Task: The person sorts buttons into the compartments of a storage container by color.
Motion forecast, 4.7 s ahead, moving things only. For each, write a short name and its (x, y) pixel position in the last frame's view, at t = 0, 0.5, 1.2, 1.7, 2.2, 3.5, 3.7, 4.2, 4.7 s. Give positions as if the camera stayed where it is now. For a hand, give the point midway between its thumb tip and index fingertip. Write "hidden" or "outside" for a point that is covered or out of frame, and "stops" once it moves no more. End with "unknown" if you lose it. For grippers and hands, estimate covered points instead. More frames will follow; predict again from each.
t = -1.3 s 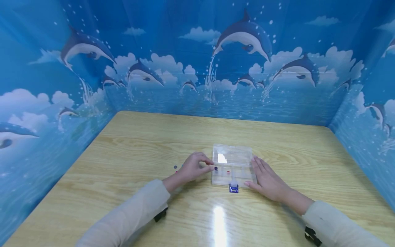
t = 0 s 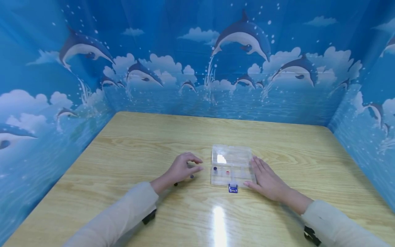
left hand: (202, 166) (197, 167) (190, 170) (186, 173) (186, 175) (186, 176) (185, 176) (185, 176) (186, 171)

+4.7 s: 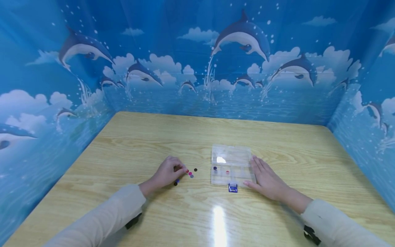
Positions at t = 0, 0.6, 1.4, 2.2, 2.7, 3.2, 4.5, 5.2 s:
red button: (187, 171) (190, 168) (195, 167) (199, 166) (203, 166) (206, 165) (220, 166) (224, 166)
left hand: (186, 171) (188, 169) (192, 168) (197, 167) (201, 167) (204, 166) (218, 167) (223, 166)

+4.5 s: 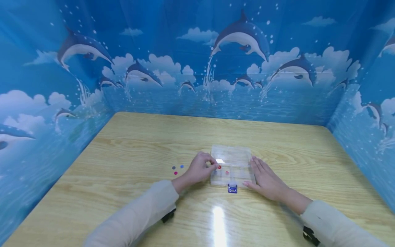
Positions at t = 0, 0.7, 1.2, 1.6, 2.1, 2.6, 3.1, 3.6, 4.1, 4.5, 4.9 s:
left hand: (218, 167) (222, 166) (225, 166) (226, 167) (222, 164) (214, 164) (209, 165) (204, 164) (199, 166) (195, 167) (193, 172)

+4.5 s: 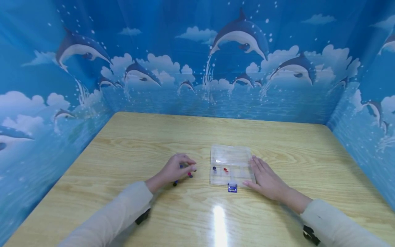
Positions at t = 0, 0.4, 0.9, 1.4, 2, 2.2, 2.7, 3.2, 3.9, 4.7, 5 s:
pink button: (189, 174) (189, 174) (189, 174) (189, 174) (190, 174) (189, 173) (189, 173) (190, 169) (193, 167) (198, 167) (200, 166)
left hand: (195, 167) (193, 172) (191, 174) (190, 175) (190, 175) (190, 175) (188, 175) (189, 170) (191, 168) (196, 167) (198, 166)

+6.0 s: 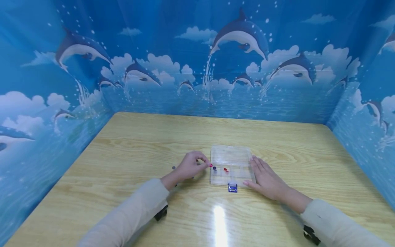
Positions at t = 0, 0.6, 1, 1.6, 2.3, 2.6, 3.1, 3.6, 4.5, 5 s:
pink button: (211, 165) (217, 166) (221, 167) (228, 168) (235, 167) (236, 168) (238, 169) (235, 174) stops
left hand: (209, 165) (215, 166) (219, 167) (226, 167) (233, 167) (234, 168) (237, 170) (236, 169) (224, 168) (218, 168)

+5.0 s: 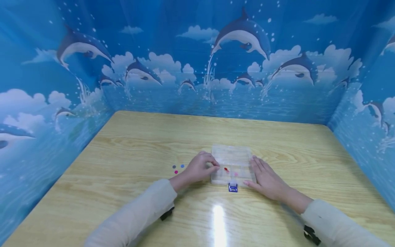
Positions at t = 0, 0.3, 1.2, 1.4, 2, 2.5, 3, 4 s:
left hand: (218, 168) (213, 166) (197, 163) (195, 163) (192, 161) (185, 164) (181, 167) (176, 173)

